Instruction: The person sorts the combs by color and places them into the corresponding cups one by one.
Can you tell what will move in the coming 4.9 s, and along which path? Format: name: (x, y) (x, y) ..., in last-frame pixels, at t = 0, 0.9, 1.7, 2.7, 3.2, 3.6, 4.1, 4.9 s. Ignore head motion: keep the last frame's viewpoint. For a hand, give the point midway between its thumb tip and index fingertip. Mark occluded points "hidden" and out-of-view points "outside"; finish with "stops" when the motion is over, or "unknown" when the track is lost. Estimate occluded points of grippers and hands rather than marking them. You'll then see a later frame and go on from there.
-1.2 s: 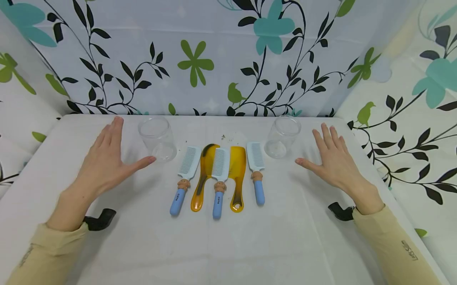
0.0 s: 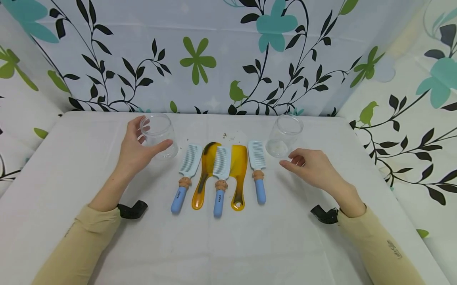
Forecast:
right hand: (280, 162) (266, 159) (259, 159) (255, 158) stops

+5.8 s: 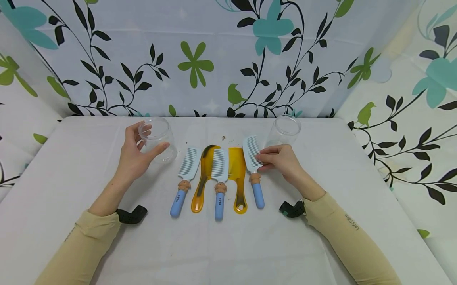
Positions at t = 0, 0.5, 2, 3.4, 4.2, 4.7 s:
light blue comb with bear handle: (254, 173) (255, 172) (247, 162) (227, 144) (217, 137) (210, 130)
right hand: (254, 155) (255, 154) (249, 145) (232, 130) (223, 124) (216, 119)

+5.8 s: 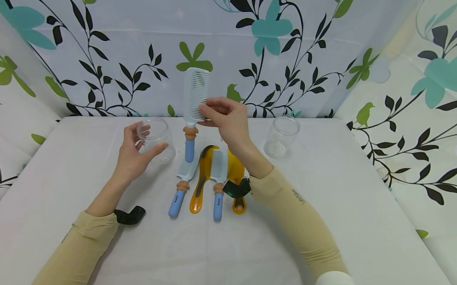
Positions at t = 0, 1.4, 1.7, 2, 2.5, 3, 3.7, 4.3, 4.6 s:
light blue comb with bear handle: (192, 116) (183, 97) (182, 90) (180, 86) (177, 84) (172, 88) (166, 97) (160, 107) (159, 112)
right hand: (199, 106) (192, 91) (189, 85) (188, 82) (185, 81) (179, 84) (171, 93) (165, 100) (163, 104)

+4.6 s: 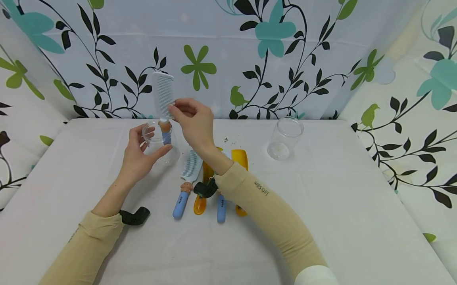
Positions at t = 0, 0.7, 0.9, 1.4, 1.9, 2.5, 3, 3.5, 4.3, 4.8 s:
light blue comb with bear handle: (164, 114) (161, 122) (163, 128) stops
right hand: (168, 106) (165, 108) (167, 110) (179, 115) (187, 123) (198, 131) (204, 135) (212, 140) (224, 148) (227, 149)

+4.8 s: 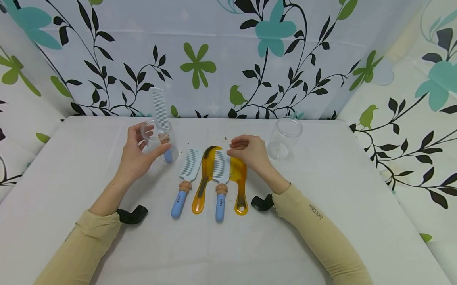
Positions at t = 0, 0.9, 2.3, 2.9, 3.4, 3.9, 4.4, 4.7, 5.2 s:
right hand: (226, 148) (225, 153) (217, 156) (214, 155) (216, 155) (217, 155) (217, 155) (218, 154) (219, 151)

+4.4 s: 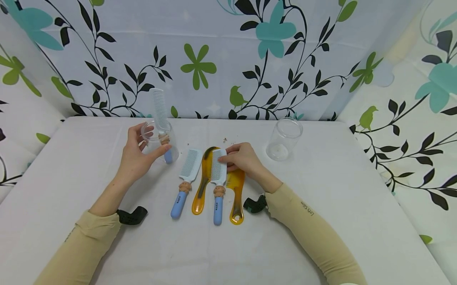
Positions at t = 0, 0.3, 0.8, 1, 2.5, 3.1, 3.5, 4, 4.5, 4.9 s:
light blue comb with bear handle: (219, 186) (219, 186) (220, 185) (220, 185) (214, 176) (211, 172) (210, 171) (208, 165) (204, 159) (202, 155)
right hand: (217, 156) (218, 154) (219, 152) (219, 152) (215, 144) (213, 140) (211, 139) (210, 134) (208, 128) (207, 124)

